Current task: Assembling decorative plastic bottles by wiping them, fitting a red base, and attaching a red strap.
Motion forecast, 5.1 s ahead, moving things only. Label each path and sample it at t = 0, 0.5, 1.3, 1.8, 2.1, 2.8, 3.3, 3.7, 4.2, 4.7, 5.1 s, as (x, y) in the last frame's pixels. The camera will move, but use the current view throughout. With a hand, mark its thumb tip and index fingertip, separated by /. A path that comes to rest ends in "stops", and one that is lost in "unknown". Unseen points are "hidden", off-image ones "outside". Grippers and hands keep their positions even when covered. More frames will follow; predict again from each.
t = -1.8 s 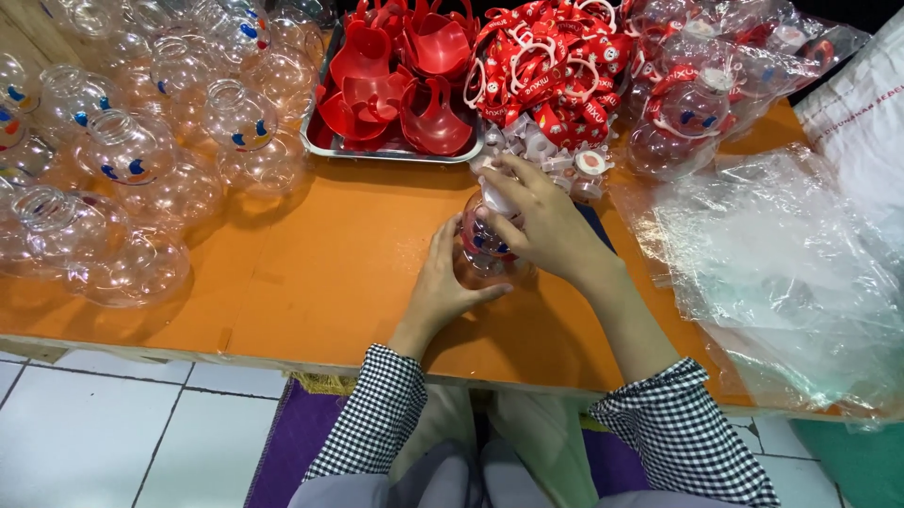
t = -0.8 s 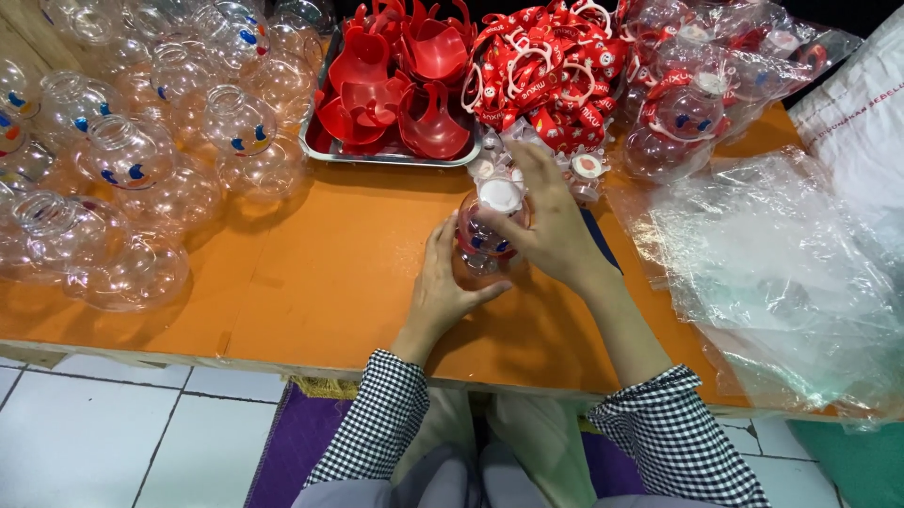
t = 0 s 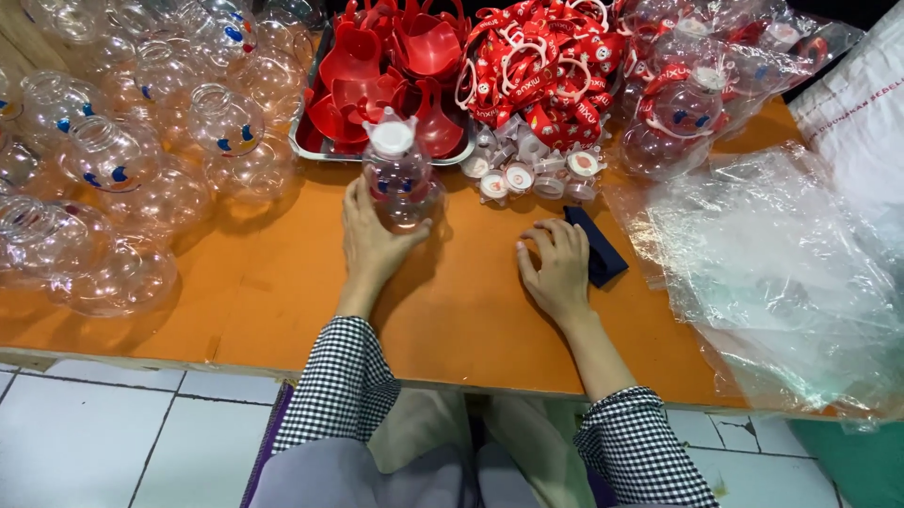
red strap with pink ring and buckle: hidden hidden hidden (575, 92) (539, 98) (513, 166) (529, 160) (515, 223) (506, 241) (518, 257) (472, 267)
left hand: (432, 230)/(369, 168) (426, 230)/(340, 168) (505, 235)/(494, 200) (500, 233)/(486, 199) (493, 222)/(471, 185) (478, 224)/(492, 206) (485, 215)/(469, 182) (497, 247)/(501, 208) (493, 237)/(484, 221) (461, 250)/(444, 232) (391, 265)/(386, 242)
right hand: (520, 243)/(524, 239) (521, 242)/(526, 239) (562, 134)/(573, 99) (571, 110)/(573, 108) (523, 144)/(525, 125) (528, 157)/(524, 146) (558, 142)/(558, 100) (522, 262)/(514, 255) (524, 245)/(543, 224) (604, 229)/(616, 223) (564, 241)/(556, 226)

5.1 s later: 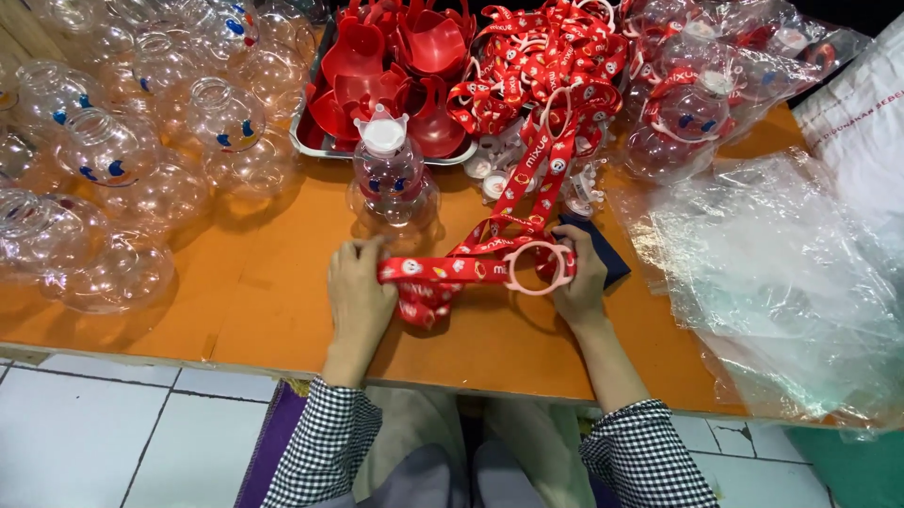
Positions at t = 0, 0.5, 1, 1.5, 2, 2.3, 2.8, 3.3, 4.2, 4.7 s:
red strap with pink ring and buckle: (473, 271) (489, 277) (446, 280) (453, 286) (451, 285) (451, 282) (469, 281) (469, 273) (500, 236) (478, 261)
red printed strap with pink ring: (545, 158) (545, 158) (545, 158) (540, 164) (523, 138) stops
left hand: (391, 268)/(386, 244) (522, 332)/(516, 246) (415, 257)/(414, 241) (471, 275)/(466, 260) (468, 276)/(460, 260) (464, 270)/(453, 255) (474, 283)/(469, 255) (440, 239)/(429, 232) (385, 231)/(374, 225) (382, 269)/(372, 253)
right hand: (566, 246)/(558, 231) (561, 252)/(550, 242) (548, 245)/(540, 224) (528, 242)/(524, 231) (531, 174)/(535, 161) (502, 269)/(494, 245) (513, 276)/(525, 255) (531, 270)/(555, 256) (653, 216)/(644, 217) (594, 264)/(585, 244)

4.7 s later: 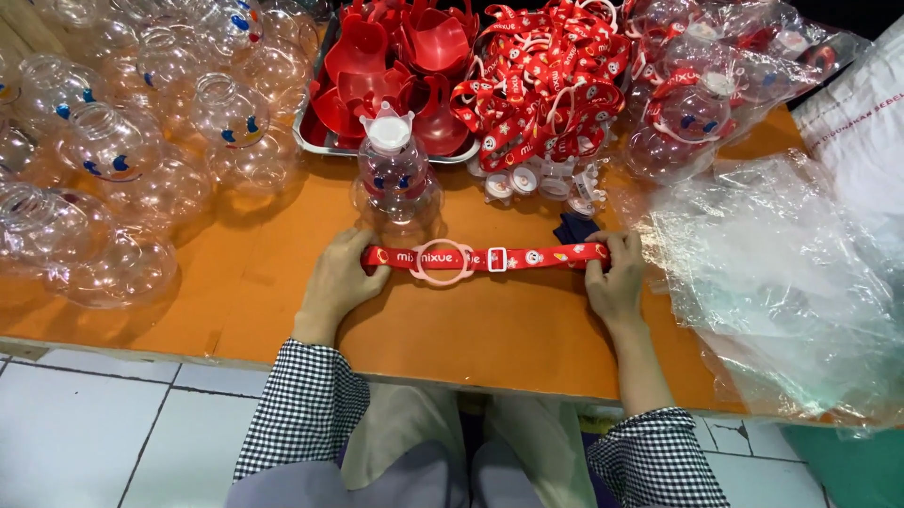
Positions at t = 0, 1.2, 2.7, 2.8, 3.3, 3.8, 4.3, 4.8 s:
left hand: (388, 267)/(378, 251) (504, 284)/(506, 253) (510, 293)/(508, 261) (510, 293)/(508, 260) (504, 289)/(502, 260) (504, 295)/(498, 267) (512, 299)/(507, 266) (478, 279)/(490, 251)
right hand: (597, 264)/(589, 245) (524, 267)/(525, 266) (514, 293)/(509, 254) (517, 289)/(512, 257) (532, 269)/(522, 251) (527, 277)/(517, 254) (519, 284)/(511, 258) (562, 277)/(549, 262)

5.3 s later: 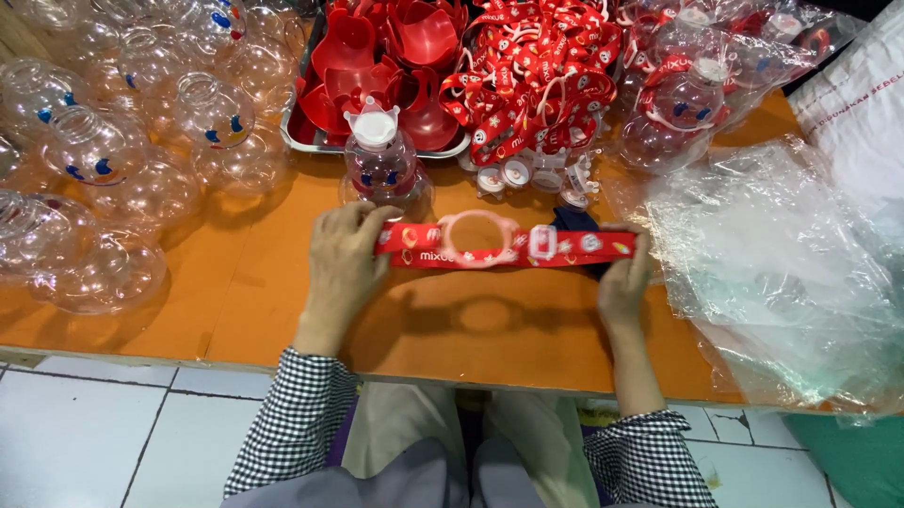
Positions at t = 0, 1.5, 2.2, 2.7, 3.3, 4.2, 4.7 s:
clear snowman bottle with white cap: (381, 171) (381, 171) (384, 169) (346, 161) (469, 242) (495, 243) (499, 240)
red strap with pink ring and buckle: (503, 244) (495, 243) (502, 243) (500, 226) (510, 219) (461, 189) (471, 202)
left hand: (381, 244)/(395, 207) (373, 264)/(371, 236) (413, 224)/(338, 160) (389, 215)/(300, 164) (481, 301)/(434, 220) (506, 300)/(464, 221) (507, 297)/(463, 223)
right hand: (623, 264)/(613, 234) (618, 237)/(620, 216) (486, 266)/(483, 249) (481, 239)/(481, 231) (515, 247)/(513, 226) (536, 165)/(526, 154) (550, 207)/(541, 198)

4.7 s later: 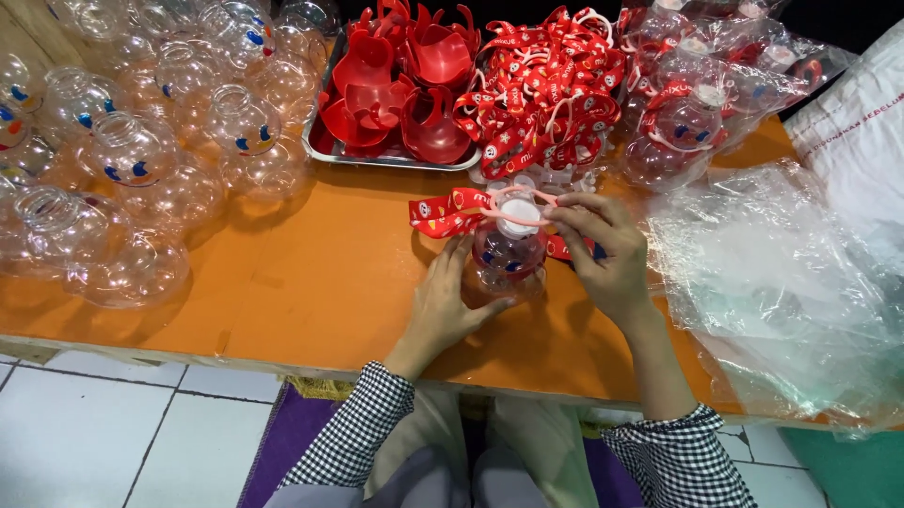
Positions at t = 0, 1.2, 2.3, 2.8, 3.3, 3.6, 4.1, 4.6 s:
red strap with pink ring and buckle: (483, 214) (485, 226) (495, 245) (497, 243) (495, 238) stops
left hand: (514, 306)/(473, 234) (481, 223)/(471, 221) (491, 222)/(477, 247) (482, 218)/(477, 234) (475, 220)/(478, 238) (469, 227)/(475, 242) stops
right hand: (558, 221)/(549, 212) (542, 228)/(542, 214) (543, 220)/(536, 244) (542, 220)/(556, 248) (541, 215)/(543, 236) (543, 217)/(549, 233) (537, 224)/(545, 240) (536, 221)/(548, 238)

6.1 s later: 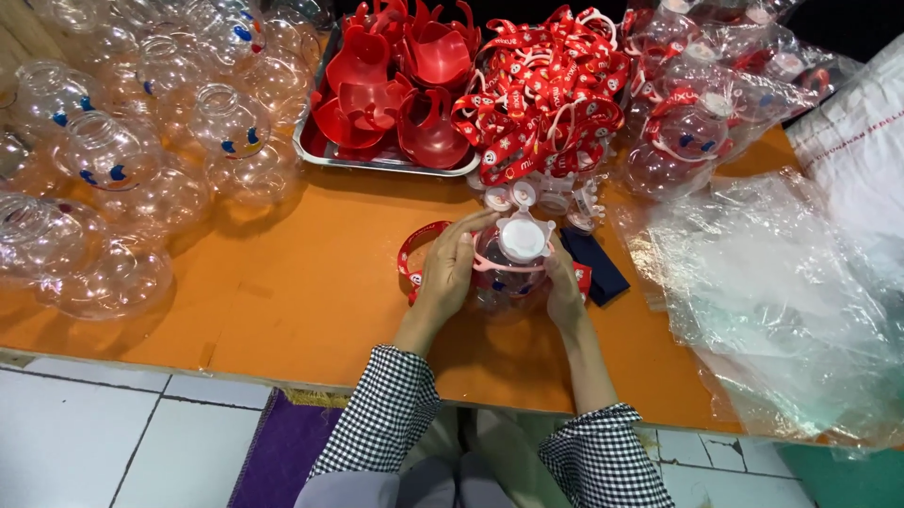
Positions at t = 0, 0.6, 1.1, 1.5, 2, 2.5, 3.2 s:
left hand: (465, 237)/(497, 218) (520, 277)/(495, 224) (517, 285)/(494, 219) (516, 285)/(495, 219) (514, 265)/(496, 218) (503, 291)/(494, 219) (500, 301)/(491, 222)
right hand: (544, 256)/(519, 243) (546, 253)/(523, 215) (547, 268)/(533, 229) (522, 257)/(533, 223) (520, 272)/(545, 223) (522, 284)/(545, 230) (529, 275)/(547, 239)

